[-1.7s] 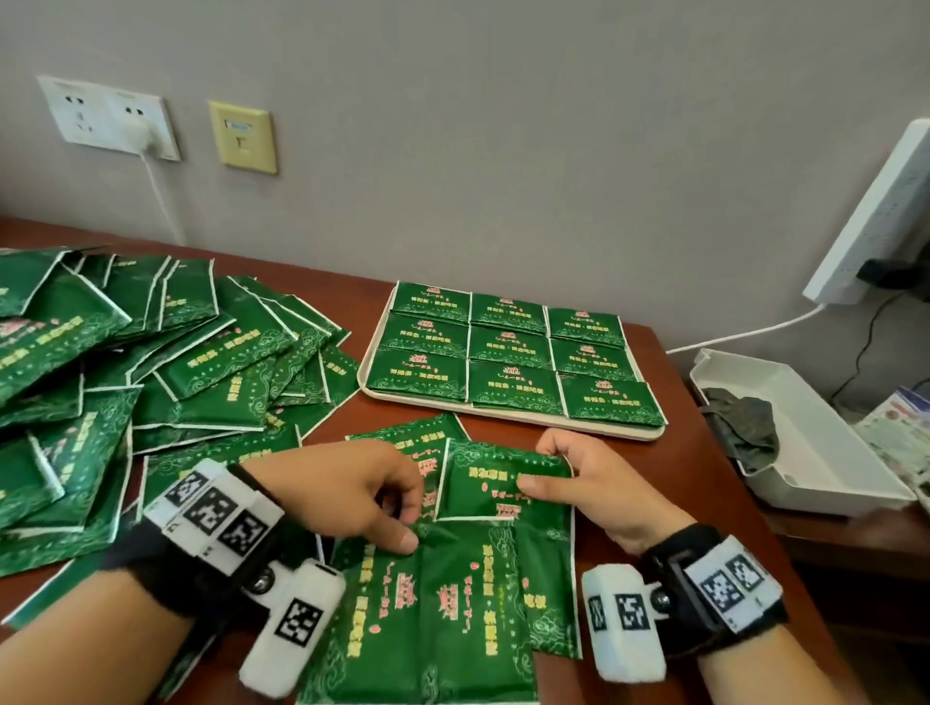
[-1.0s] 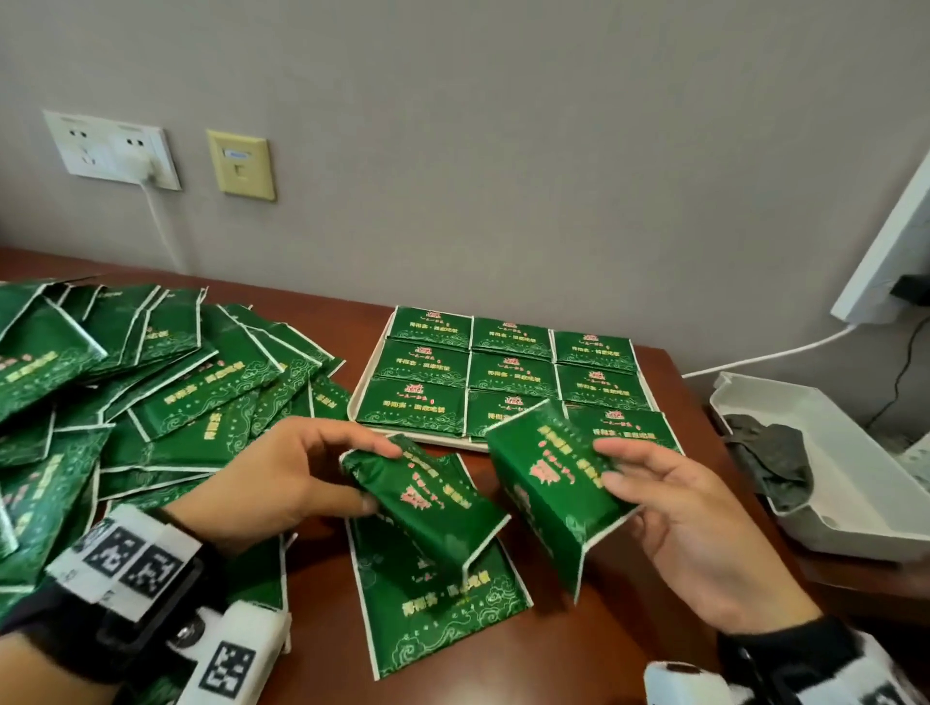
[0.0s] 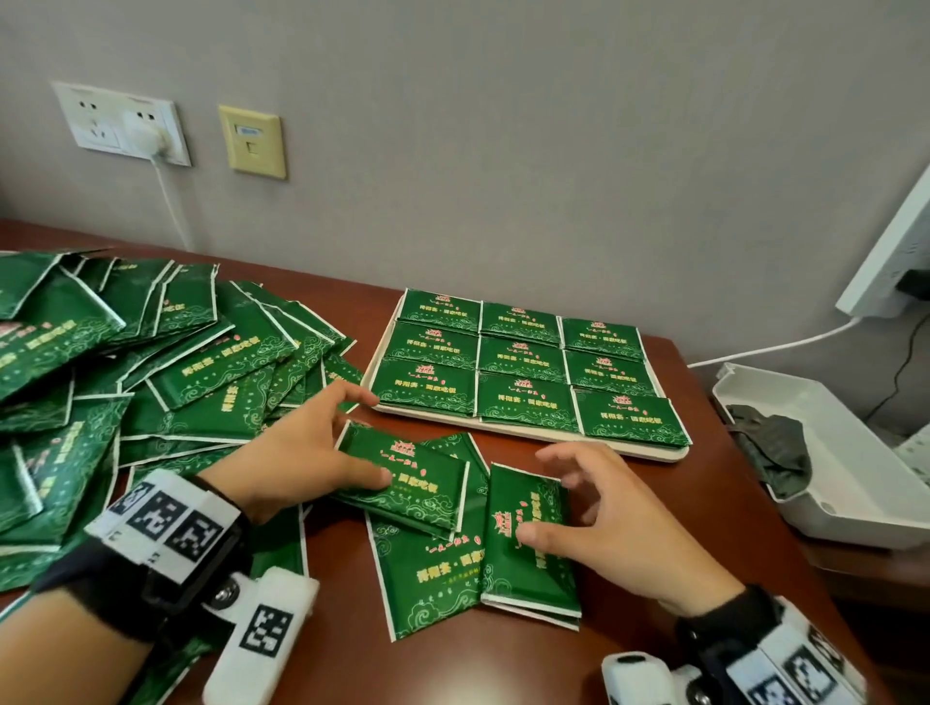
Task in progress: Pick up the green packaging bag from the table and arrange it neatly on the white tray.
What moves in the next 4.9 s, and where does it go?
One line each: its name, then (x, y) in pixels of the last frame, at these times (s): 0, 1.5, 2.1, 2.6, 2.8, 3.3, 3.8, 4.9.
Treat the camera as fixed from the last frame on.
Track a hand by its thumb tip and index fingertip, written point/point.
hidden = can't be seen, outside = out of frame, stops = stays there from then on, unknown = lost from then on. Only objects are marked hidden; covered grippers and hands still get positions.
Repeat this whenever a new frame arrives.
green packaging bag: (404, 477) (439, 341) stops
green packaging bag: (529, 541) (522, 357) stops
green packaging bag: (429, 560) (429, 560) (429, 560) (429, 560) (429, 560) (429, 560) (464, 603) (575, 460)
green packaging bag: hidden hidden hidden hidden hidden (223, 567) (241, 559) (401, 465)
left hand: (395, 477)/(388, 413) (432, 334)/(427, 308) (460, 379)/(464, 347) (453, 369)/(453, 352) (458, 376)/(464, 360) (240, 542)/(319, 480) (278, 517)/(291, 487) (364, 466)/(388, 440)
right hand: (515, 538)/(530, 458) (533, 358)/(543, 336) (492, 386)/(490, 357) (481, 376)/(482, 342) (456, 413)/(454, 388) (451, 528)/(416, 448) (464, 569)/(461, 482) (633, 462)/(619, 399)

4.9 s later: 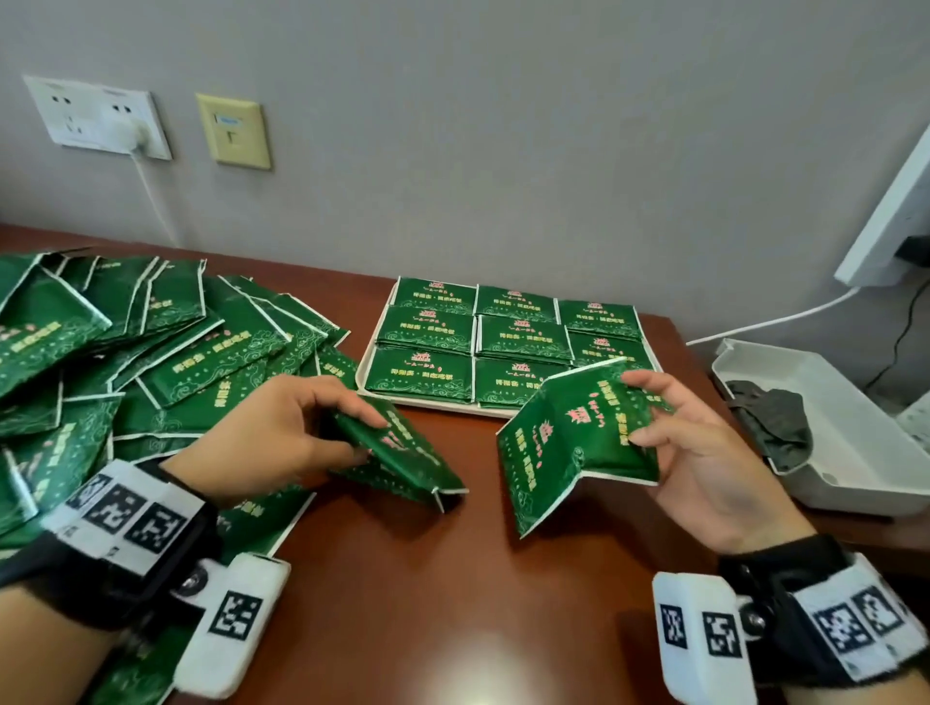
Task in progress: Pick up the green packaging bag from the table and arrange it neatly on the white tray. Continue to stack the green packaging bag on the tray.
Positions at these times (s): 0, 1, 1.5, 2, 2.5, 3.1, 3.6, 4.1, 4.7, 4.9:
green packaging bag: (574, 440) (534, 516) (538, 519) (538, 366) (520, 375) (510, 380) (509, 374) hidden hidden hidden
green packaging bag: (400, 454) (394, 463) (414, 421) (426, 362) (428, 368) (436, 371) (434, 366) hidden hidden hidden
left hand: (362, 457)/(385, 429) (387, 478)/(390, 414) (396, 426)/(407, 407) (407, 356)/(417, 347) (428, 370)/(406, 334) (443, 393)/(432, 347) (433, 357)/(425, 323) (124, 260)/(120, 242) (3, 324)/outside (23, 332)/(26, 284)
right hand: (633, 441)/(617, 379) (530, 534)/(534, 437) (542, 497)/(540, 435) (554, 359)/(555, 338) (525, 383)/(536, 347) (507, 415)/(503, 369) (491, 370)/(496, 326) (220, 278)/(242, 256) (98, 289)/(166, 268) (75, 278)/(145, 268)

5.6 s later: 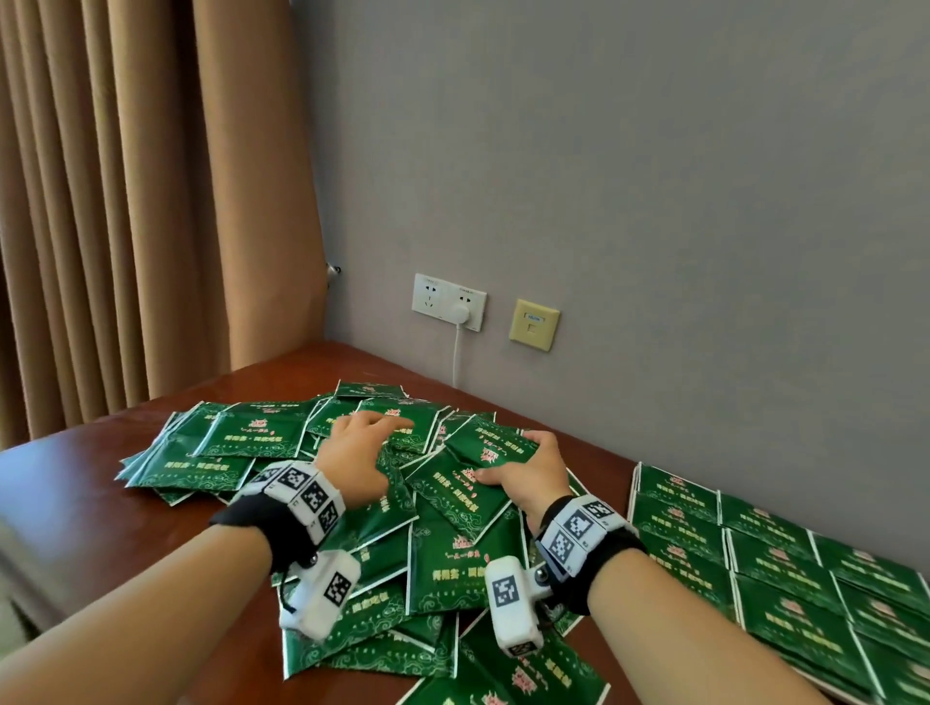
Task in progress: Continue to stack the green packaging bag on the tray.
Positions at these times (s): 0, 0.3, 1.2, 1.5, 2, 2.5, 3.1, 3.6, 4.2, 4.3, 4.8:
green packaging bag: (472, 472) (498, 498) outside outside outside outside outside outside outside outside outside
green packaging bag: (371, 501) (376, 525) outside outside (691, 675) (699, 647) (691, 698) (684, 680) (794, 575) (835, 571) (877, 534)
green packaging bag: hidden (388, 586) outside outside outside stops
left hand: (367, 479)/(414, 421) (388, 526)/(381, 446) outside/(585, 676) outside (756, 637)/(720, 630) (675, 597)/(688, 592) outside/(735, 665) (724, 665)/(700, 657) (777, 571)/(791, 550) (816, 562)/(824, 539) (862, 524)/(865, 520)
right hand: (469, 479)/(517, 435) (493, 506)/(536, 452) outside/(719, 677) outside outside outside outside/(828, 704) outside/(767, 675) outside outside outside

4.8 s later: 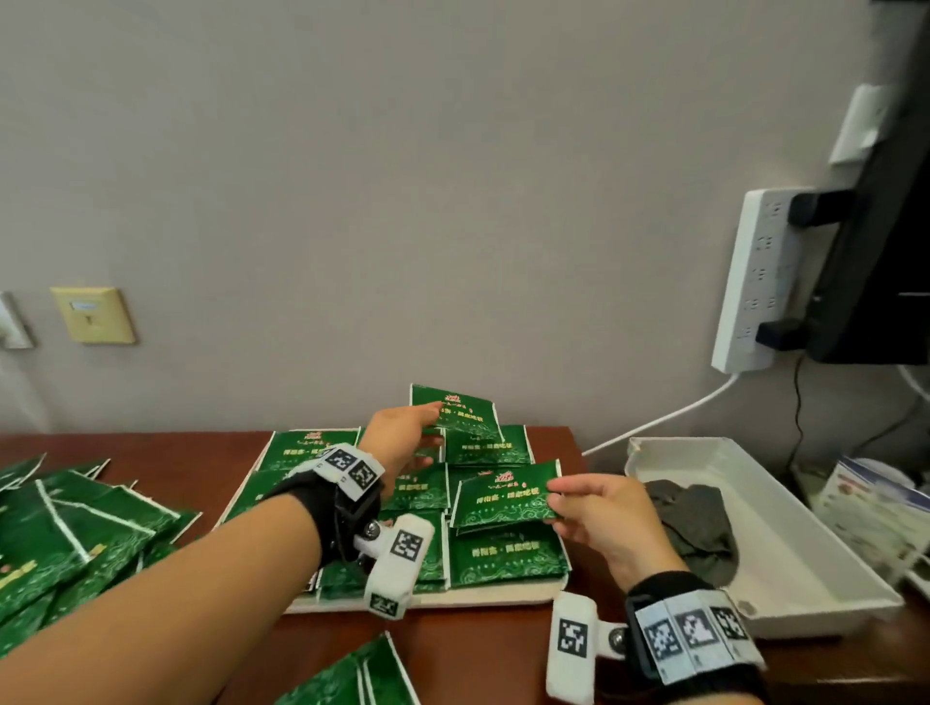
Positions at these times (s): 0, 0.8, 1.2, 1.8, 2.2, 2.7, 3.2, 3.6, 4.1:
green packaging bag: (506, 496) (496, 488) (491, 486) stops
green packaging bag: (455, 413) (479, 438) (494, 441) stops
green packaging bag: outside outside outside outside outside outside outside outside (436, 626)
left hand: (434, 411)/(444, 404) (473, 441)/(466, 418) (486, 450)/(491, 424) (473, 453)/(479, 445) (352, 656)/(347, 633) outside outside outside outside/(174, 653)
right hand: (552, 504)/(547, 491) (524, 504)/(533, 481) (522, 503)/(531, 483) (510, 490)/(516, 473) (371, 608)/(380, 569) outside outside outside (416, 637)/(386, 614)

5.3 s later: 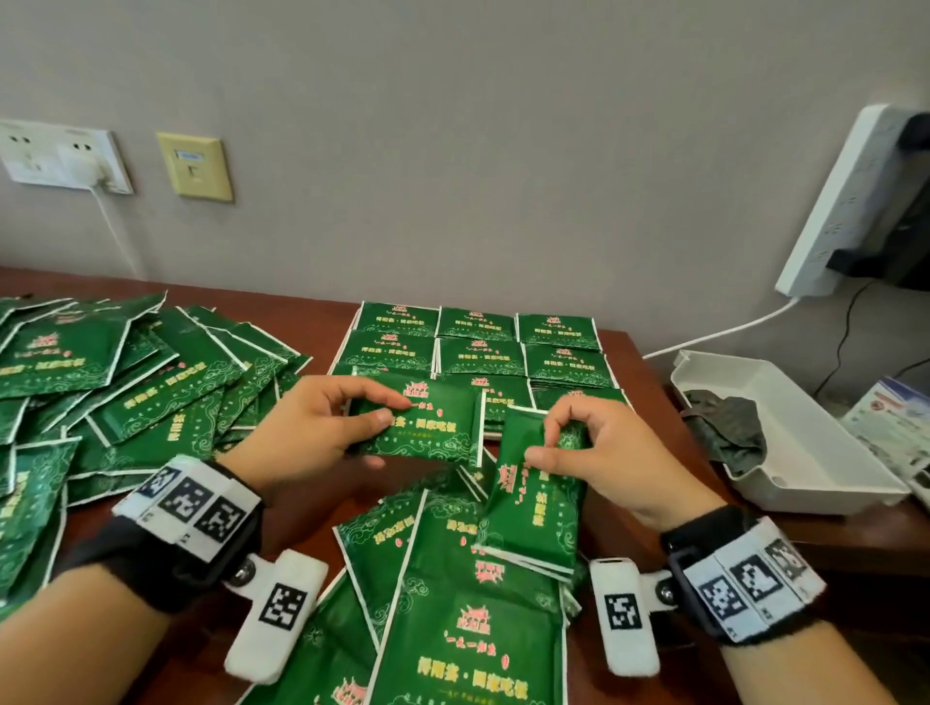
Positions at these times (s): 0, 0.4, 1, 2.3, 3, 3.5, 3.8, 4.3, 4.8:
green packaging bag: (418, 417) (500, 337) (570, 349) (567, 359) stops
green packaging bag: (535, 490) (605, 369) (589, 401) hidden (580, 408) stops
green packaging bag: (381, 549) (381, 549) (381, 549) (381, 549) (398, 513) (390, 510) (303, 445) (422, 508) (405, 507)
green packaging bag: (472, 611) (472, 611) (472, 611) (472, 611) (466, 576) (532, 494) (544, 470) (536, 511) (453, 562)
left hand: (392, 422)/(410, 412) (468, 338)/(487, 330) (555, 347)/(559, 334) (537, 417)/(529, 413) (382, 540)/(379, 510) (319, 484)/(346, 428) (258, 474)/(326, 404) (365, 524)/(404, 481) (426, 492)/(440, 439)
right hand: (523, 462)/(550, 446) (632, 363)/(633, 341) (587, 414)/(621, 395) (544, 442)/(562, 416) (491, 528)/(541, 503) (578, 440)/(560, 392) (613, 445)/(587, 378) (568, 479)/(543, 412) (456, 554)/(456, 466)

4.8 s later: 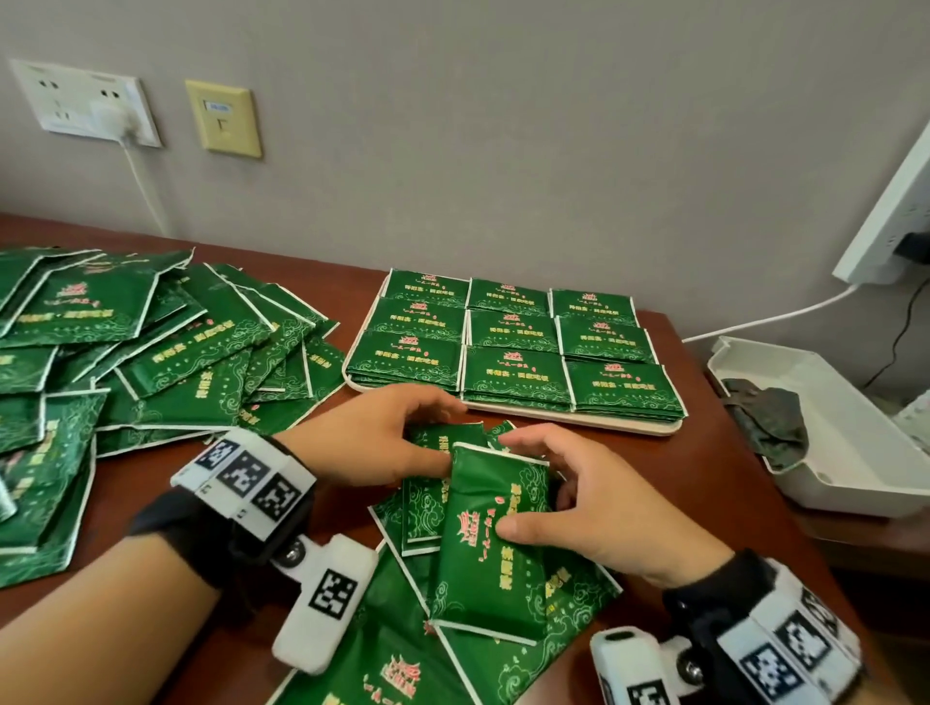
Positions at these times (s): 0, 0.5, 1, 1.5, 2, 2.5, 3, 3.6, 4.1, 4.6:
green packaging bag: (436, 480) (441, 485) (451, 431) (419, 461) (449, 375) (528, 340) (523, 354) (535, 362) (534, 368) (537, 358)
green packaging bag: (494, 541) (493, 607) (523, 493) (513, 478) (554, 366) (627, 370) (620, 378) (615, 381) (609, 381) (621, 372)
left hand: (458, 466)/(474, 412) (460, 479)/(453, 434) (415, 397)/(449, 406) (468, 436)/(459, 460) (453, 345)/(471, 353) (513, 343)/(522, 317) (507, 361)/(514, 325) (518, 397)/(525, 363) (523, 396)/(524, 366) (549, 362)/(541, 341)
right hand: (494, 532)/(493, 441) (465, 548)/(483, 498) (541, 418)/(534, 391) (546, 408)/(541, 424) (590, 367)/(611, 311) (651, 369)/(667, 357) (613, 394)/(639, 357) (628, 417)/(630, 378) (612, 406)/(610, 375) (615, 381)/(609, 358)

